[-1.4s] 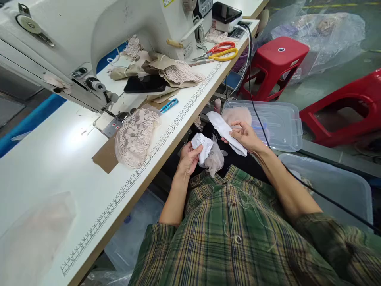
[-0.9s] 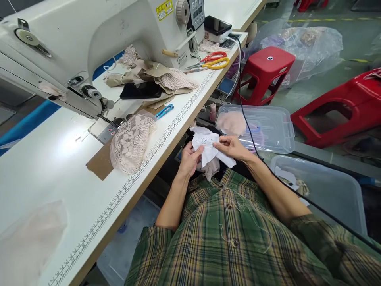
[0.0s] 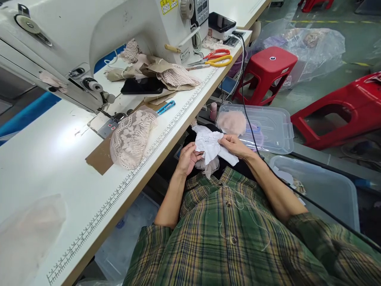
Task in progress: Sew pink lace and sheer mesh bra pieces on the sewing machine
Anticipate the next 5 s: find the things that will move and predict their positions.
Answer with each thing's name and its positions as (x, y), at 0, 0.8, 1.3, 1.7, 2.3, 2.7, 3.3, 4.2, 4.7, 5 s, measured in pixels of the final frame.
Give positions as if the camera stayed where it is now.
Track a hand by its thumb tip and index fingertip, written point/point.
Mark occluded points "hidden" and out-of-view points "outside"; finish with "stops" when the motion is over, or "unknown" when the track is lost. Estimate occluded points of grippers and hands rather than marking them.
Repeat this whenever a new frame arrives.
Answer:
white lace fabric pieces: (209, 145) (211, 146) (208, 148) (197, 191) (207, 178) (217, 188) (216, 194) (217, 194) (213, 167) (211, 171)
sheer pale pink mesh fabric: (209, 166) (209, 166) (209, 166) (209, 166) (213, 149) (221, 149) (212, 160) (217, 144) (211, 140) (207, 145)
left hand: (199, 146)/(200, 146) (203, 149)/(202, 149) (209, 153)/(205, 147) (201, 200)/(196, 194) (203, 175)/(199, 170) (211, 193)/(219, 173) (210, 192)/(215, 192) (214, 196)/(221, 194) (211, 163)/(207, 151) (204, 151)/(204, 151)
right hand: (216, 141)/(223, 146) (219, 144)/(220, 146) (215, 148)/(216, 153) (230, 200)/(220, 201) (222, 137)/(221, 143) (232, 128)/(231, 137) (219, 153)/(218, 162) (217, 146)/(217, 149) (213, 139)/(214, 144) (205, 143)/(209, 148)

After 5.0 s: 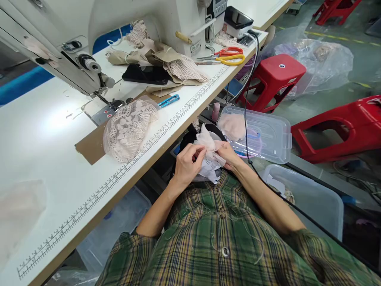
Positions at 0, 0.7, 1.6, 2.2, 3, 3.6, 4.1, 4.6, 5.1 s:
sheer pink mesh cup piece: hidden hidden (234, 159) (220, 153) (201, 153) (150, 179) (155, 163) (196, 152) (221, 165)
sheer pale pink mesh fabric: (208, 146) (204, 153) (192, 158) hidden hidden (205, 164) stops
left hand: (203, 152)/(203, 152) (193, 154)/(189, 143) (194, 155)/(194, 151) (190, 161)/(197, 150) (208, 170)/(205, 151) (118, 169)/(138, 176) (94, 166)/(89, 160) (200, 159)/(200, 148) (214, 171)/(222, 149)
right hand: (206, 144)/(208, 150) (202, 155)/(201, 155) (237, 143)/(226, 159) (231, 145)/(226, 155) (203, 141)/(202, 125) (162, 167)/(162, 153) (177, 135)/(178, 139) (211, 179)/(211, 181) (233, 149)/(212, 151)

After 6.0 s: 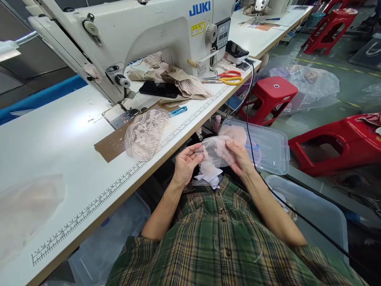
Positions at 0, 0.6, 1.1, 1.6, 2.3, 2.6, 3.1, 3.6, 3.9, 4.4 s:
sheer pink mesh cup piece: (215, 152) (205, 156) (181, 203) (157, 159) (159, 152) (160, 155) (166, 153) (163, 154) (166, 151) (155, 159)
pink lace bra cup: (146, 133) (146, 133) (146, 133) (146, 133) (146, 133) (146, 133) (146, 139) (146, 138) (140, 133) (131, 117)
left hand: (205, 157)/(201, 147) (201, 164)/(196, 148) (190, 209)/(199, 185) (131, 142)/(128, 147) (114, 140)/(104, 138) (119, 146)/(120, 136) (122, 150)/(132, 144) (129, 158)/(131, 153) (125, 127)/(126, 130) (139, 100)/(131, 93)
right hand: (226, 142)/(224, 142) (210, 149)/(202, 151) (186, 186)/(169, 166) (150, 146)/(150, 149) (160, 141)/(161, 146) (160, 141)/(161, 145) (163, 133)/(158, 133) (161, 139)/(155, 141) (166, 133)/(164, 137) (152, 144)/(149, 148)

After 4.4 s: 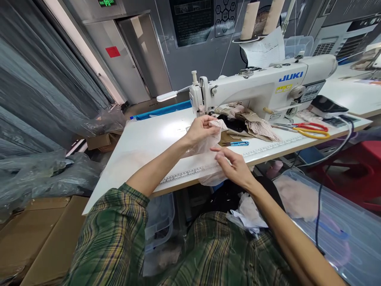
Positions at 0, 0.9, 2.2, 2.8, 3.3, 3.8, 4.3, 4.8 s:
sheer pink mesh cup piece: (213, 169) (220, 170) (233, 160) (235, 159) (237, 164) (247, 184) (243, 190) (241, 194)
pink lace bra cup: (208, 135) (188, 141) (190, 158) (186, 162) (186, 158) stops
left hand: (221, 128)/(218, 122) (187, 124)/(189, 134) (194, 167)/(199, 156) (169, 163)/(172, 159) (205, 170)/(211, 163) (212, 157)/(216, 146) (229, 181)/(238, 184) (236, 187)/(232, 183)
right hand: (216, 158)/(212, 160) (225, 164)/(220, 165) (238, 155)/(240, 160) (246, 147)/(246, 156) (241, 153)/(240, 159) (245, 162)/(241, 168) (251, 173)/(246, 179) (236, 181)/(235, 190)

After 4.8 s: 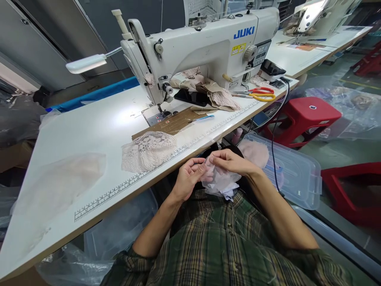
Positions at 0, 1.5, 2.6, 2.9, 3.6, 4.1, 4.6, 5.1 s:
sheer pink mesh cup piece: (214, 172) (222, 162) (223, 164) (228, 176) (209, 110) (215, 110) stops
sheer pale pink mesh fabric: (224, 178) (224, 178) (224, 178) (224, 178) (224, 178) (224, 178) (223, 173) (225, 169)
left hand: (209, 169)/(205, 164) (214, 164)/(215, 165) (213, 159)/(217, 163) (228, 167)/(221, 161) (201, 158)/(191, 144) (212, 169)/(212, 163) (224, 178)/(217, 165) (220, 162)/(219, 168)
right hand: (208, 162)/(209, 170) (241, 148)/(235, 149) (233, 161)/(233, 159) unknown

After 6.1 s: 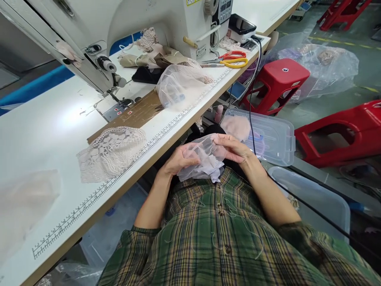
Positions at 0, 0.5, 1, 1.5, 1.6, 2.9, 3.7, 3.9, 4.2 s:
sheer pale pink mesh fabric: (201, 156) (199, 153) (197, 151) (196, 150) (199, 149) (208, 151) (189, 144) (180, 91) (173, 82)
left hand: (199, 158)/(202, 150) (196, 152)/(192, 148) (197, 152)/(192, 145) (196, 153)/(192, 150) (194, 154)/(191, 156) (196, 150)/(202, 151) (163, 127)/(179, 131) (162, 125)/(171, 118) (190, 153)/(189, 144)
right hand: (213, 144)/(211, 143) (213, 145)/(212, 144) (211, 150)/(209, 148) (214, 147)/(211, 140) (215, 151)/(213, 142) (207, 145)/(203, 139) (200, 120)/(196, 120) (181, 59)/(183, 69) (177, 61)/(181, 47)

